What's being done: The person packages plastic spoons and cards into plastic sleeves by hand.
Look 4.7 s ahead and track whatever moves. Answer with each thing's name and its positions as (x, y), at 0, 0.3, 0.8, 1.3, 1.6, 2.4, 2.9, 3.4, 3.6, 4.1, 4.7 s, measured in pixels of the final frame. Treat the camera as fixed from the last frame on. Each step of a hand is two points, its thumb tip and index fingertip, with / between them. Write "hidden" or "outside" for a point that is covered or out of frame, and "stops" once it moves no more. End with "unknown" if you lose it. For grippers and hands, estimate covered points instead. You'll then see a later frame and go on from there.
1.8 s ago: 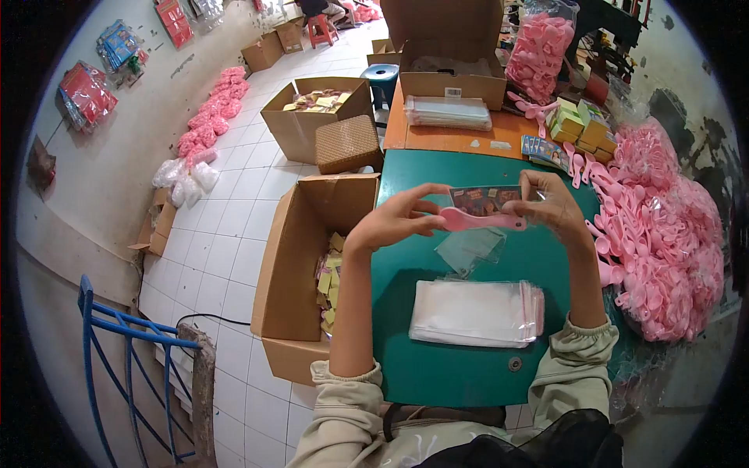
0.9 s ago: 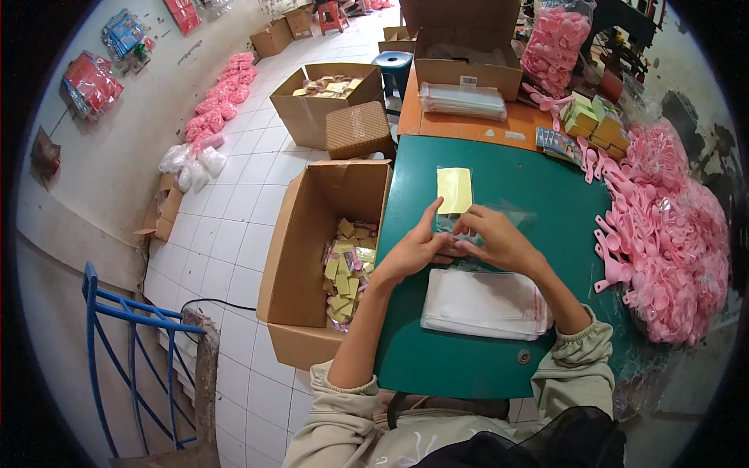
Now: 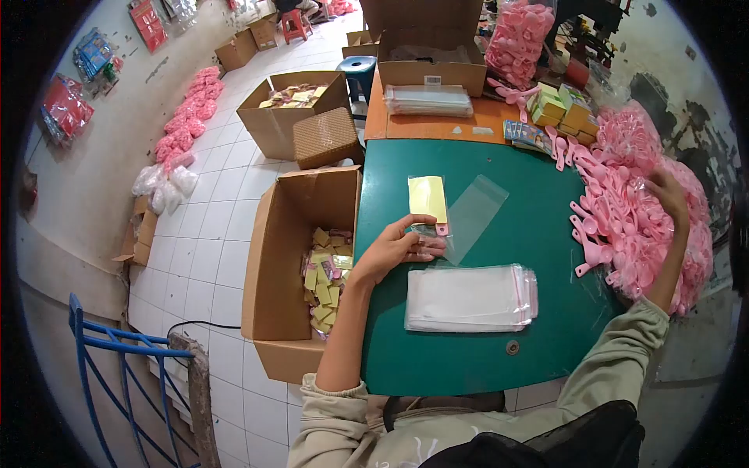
pink plastic spoon: (441, 227) (448, 224) (450, 216) (448, 220) (445, 220) (442, 227) (346, 223) hidden hidden hidden hidden
picture card with yellow back: (427, 199) (430, 197) (430, 197) (427, 199) (424, 199) (422, 201) (320, 200) hidden hidden hidden hidden
clear plastic sleeve: (428, 214) (435, 214) (435, 207) (430, 205) (426, 204) (423, 207) (324, 206) hidden hidden hidden hidden
pink plastic spoon: hidden hidden hidden hidden hidden hidden hidden hidden (575, 143) (512, 162) (505, 163)
left hand: (419, 237)/(435, 222) (424, 234)/(440, 231) (435, 234)/(429, 222) (430, 229)/(420, 226) (425, 223)/(412, 222) (419, 218)/(411, 215) (320, 212)/(303, 197) (464, 207)/(452, 170) (454, 209)/(450, 194) (471, 191)/(467, 181) (484, 184)/(475, 167)
right hand: (642, 183)/(640, 180) (572, 199)/(577, 167) (459, 223)/(460, 217) (457, 212)/(460, 213) (454, 214)/(454, 209) (449, 222)/(442, 203) (531, 163)/(534, 150) (574, 168)/(574, 165) (587, 136)/(589, 129) (537, 142)/(531, 133) (533, 142)/(526, 130)

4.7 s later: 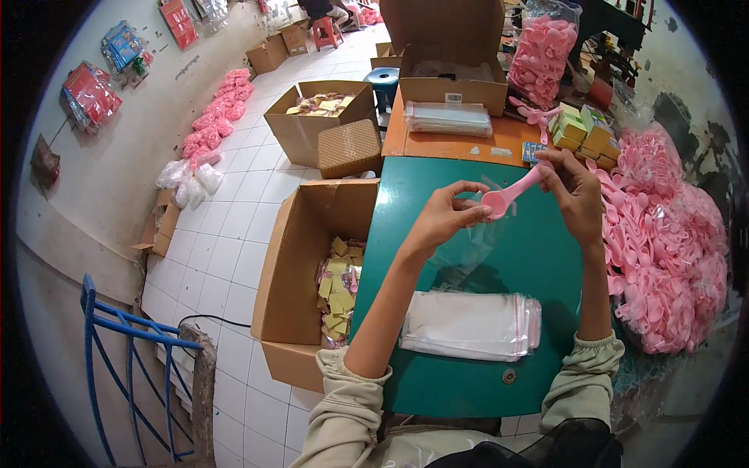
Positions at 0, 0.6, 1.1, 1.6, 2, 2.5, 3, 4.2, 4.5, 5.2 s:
clear plastic sleeve: (475, 236) (488, 231) (487, 235) (477, 229) (462, 204) (461, 196) (476, 214) (496, 206) (460, 221) (461, 221)
pink plastic spoon: (515, 190) (520, 189) (520, 188) (501, 201) (458, 224) (453, 222) (464, 227) (493, 218) (475, 225) (472, 235)
picture card with yellow back: hidden hidden hidden hidden hidden (562, 164) (520, 192) (489, 198) (460, 201) (462, 204)
left hand: (492, 210)/(486, 191) (493, 212)/(493, 191) (491, 212)/(492, 191) (481, 195)/(489, 205) (459, 172)/(474, 181) (457, 174)/(472, 184) (474, 183)/(485, 189) (453, 208)/(453, 176) (449, 227)/(448, 211) (452, 245)/(453, 221)
right hand: (544, 169)/(539, 155) (551, 163)/(555, 160) (552, 165)/(558, 162) (530, 173)/(532, 172) (541, 142)/(529, 148) (576, 162)/(581, 159) (546, 185)/(546, 171) (522, 200)/(528, 198) (477, 248)/(475, 225) (460, 267)/(466, 258)

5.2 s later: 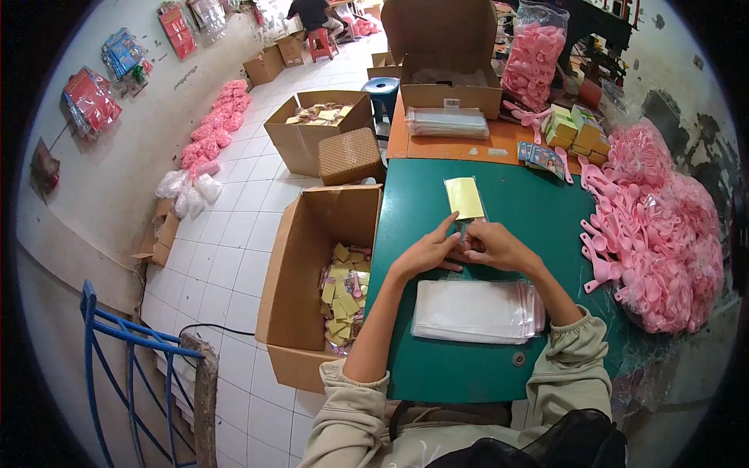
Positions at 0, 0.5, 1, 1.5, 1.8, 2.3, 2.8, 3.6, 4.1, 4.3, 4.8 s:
clear plastic sleeve: (466, 211) (463, 222) (465, 219) (466, 208) (467, 206) (465, 210) (464, 214) (350, 214) hidden hidden hidden
pink plastic spoon: (475, 227) (473, 234) (479, 224) (478, 221) (479, 222) (478, 229) (478, 234) (363, 218) hidden hidden hidden
picture card with yellow back: (465, 198) (462, 207) (462, 203) (463, 198) (465, 199) (464, 204) (463, 208) (345, 211) hidden hidden hidden
pink plastic spoon: hidden hidden hidden hidden hidden hidden hidden hidden (590, 187) (578, 188) (531, 213)
clear plastic sleeve: hidden hidden hidden hidden hidden hidden hidden hidden (483, 301) (481, 288) (488, 268)
left hand: (458, 236)/(457, 215) (455, 236)/(464, 223) (457, 231)/(467, 226) (463, 237)/(461, 230) (461, 230)/(456, 230) (460, 226)/(449, 220) (455, 218)/(439, 208) (346, 212)/(325, 196) (503, 290)/(500, 277) (497, 272)/(495, 264) (487, 238)/(487, 230)
right hand: (466, 256)/(471, 247) (594, 227)/(597, 220) (512, 250)/(513, 215) (489, 231)/(492, 226) (488, 217)/(487, 221) (485, 220)/(482, 214) (485, 226)/(479, 210) (610, 210)/(611, 200) (608, 180)/(605, 175) (596, 179)/(593, 173) (554, 199)/(554, 191)

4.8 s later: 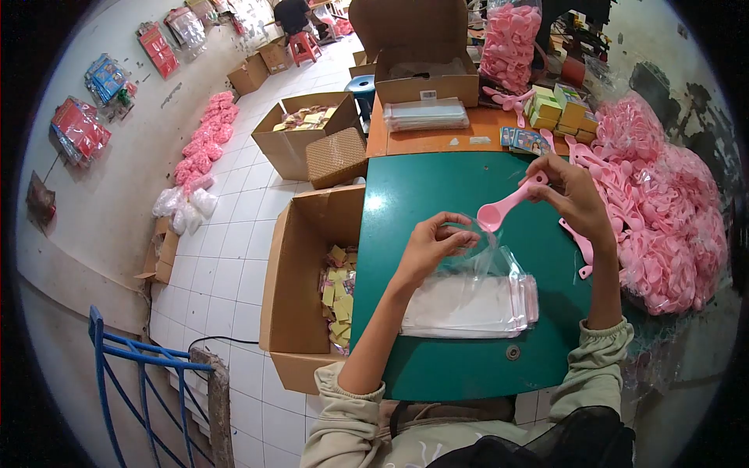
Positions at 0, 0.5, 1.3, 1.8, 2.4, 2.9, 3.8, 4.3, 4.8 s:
pink plastic spoon: (510, 201) (486, 228) (432, 213) (437, 235) (437, 239) (445, 247) hidden hidden hidden
clear plastic sleeve: (472, 262) (473, 254) (445, 196) (450, 216) (457, 222) (460, 229) (440, 213) stops
picture card with yellow back: hidden hidden (532, 143) (511, 134) (494, 194) (455, 223) (436, 199) stops
left hand: (468, 231)/(468, 223) (472, 232)/(476, 218) (425, 160)/(447, 169) (451, 181)/(467, 193) (459, 191)/(469, 204) (460, 208)/(458, 193) (427, 220)/(422, 212) (422, 226)/(419, 215) (430, 229)/(427, 210)
right hand: (533, 185)/(533, 176) (505, 208)/(501, 196) (543, 147)/(551, 151) (534, 136)/(530, 124) (519, 182)/(515, 174) (479, 214)/(489, 215) (455, 244)/(449, 227) (442, 251)/(444, 243) (440, 250)/(440, 242)

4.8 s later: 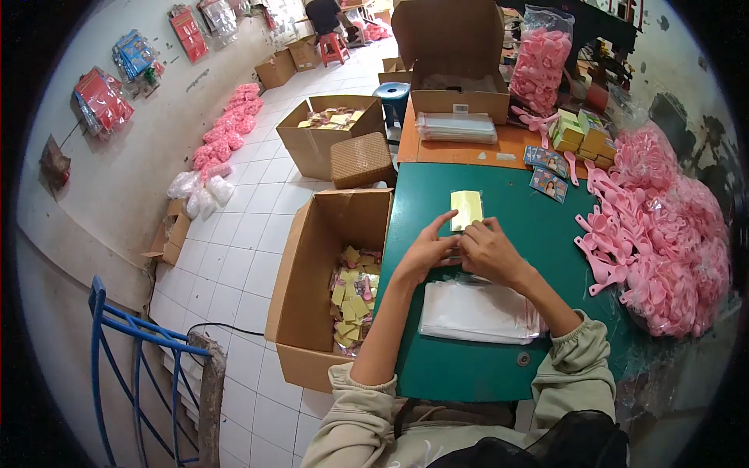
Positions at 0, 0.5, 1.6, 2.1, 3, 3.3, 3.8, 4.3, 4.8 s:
pink plastic spoon: hidden (470, 244) (476, 233) (481, 231) hidden hidden hidden hidden hidden
pink plastic spoon: hidden hidden hidden hidden (576, 174) (579, 182) (546, 161) (540, 168) (534, 175)
clear plastic sleeve: hidden (488, 260) (488, 260) (488, 260) (488, 260) (494, 252) (504, 224) (497, 215) (494, 220)
left hand: (458, 235)/(455, 217) (456, 252)/(467, 239) (458, 236)/(455, 238) (461, 233)/(455, 231) (457, 225)/(459, 212) (510, 288)/(518, 270) (499, 218)/(496, 213) (496, 204)/(493, 203) (492, 197)/(490, 191)
right hand: (465, 255)/(467, 248) (637, 205)/(639, 205) (487, 230)/(489, 232) (489, 223)/(497, 223) (578, 190)/(581, 183) (584, 191)/(585, 187) (566, 158)/(564, 141) (562, 148)/(574, 134) (555, 152)/(566, 140)

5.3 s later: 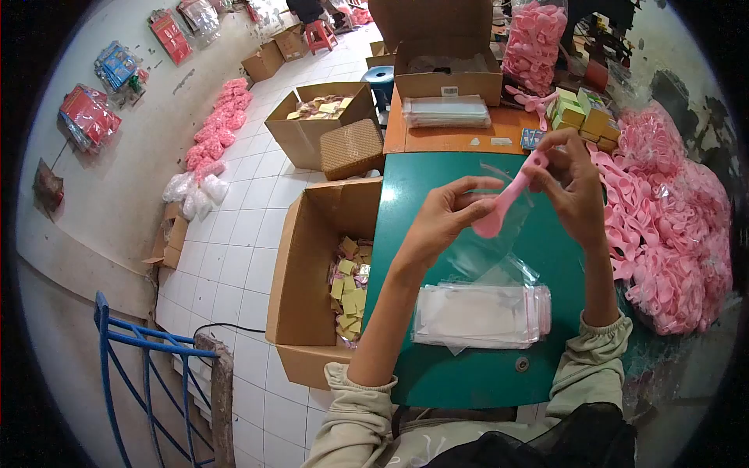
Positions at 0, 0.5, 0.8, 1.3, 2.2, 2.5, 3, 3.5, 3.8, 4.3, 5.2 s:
picture card with yellow back: (552, 171) (552, 171) (548, 170) (543, 187) (527, 195) (526, 210) (501, 216) (476, 231) (480, 209) (461, 200) (459, 209)
pink plastic spoon: (509, 195) (461, 228) (448, 224) (452, 226) (460, 239) (463, 245) (457, 248) (471, 252) (482, 223) hidden hidden
clear plastic sleeve: (488, 225) (473, 225) (469, 206) (478, 210) (475, 229) (480, 237) (480, 237) (488, 234) (489, 217) (463, 222) (457, 227)
left hand: (494, 199)/(496, 183) (467, 174)/(489, 193) (448, 167)/(470, 183) (455, 173)/(475, 188) (481, 194)/(492, 207) (487, 206)/(490, 216) (479, 204)/(479, 213) (494, 215)/(470, 177) (478, 190)/(440, 146) (454, 245)/(449, 225) (447, 238)/(443, 214)
right hand: (526, 166)/(541, 150) (510, 194)/(497, 185) (552, 169)/(561, 162) (550, 197)/(557, 179) (554, 194)/(549, 166) (544, 210)/(542, 186) (529, 204)/(525, 204) (492, 233)/(487, 217) (500, 210)/(501, 199) (477, 256)/(475, 242) (477, 270)/(481, 262)

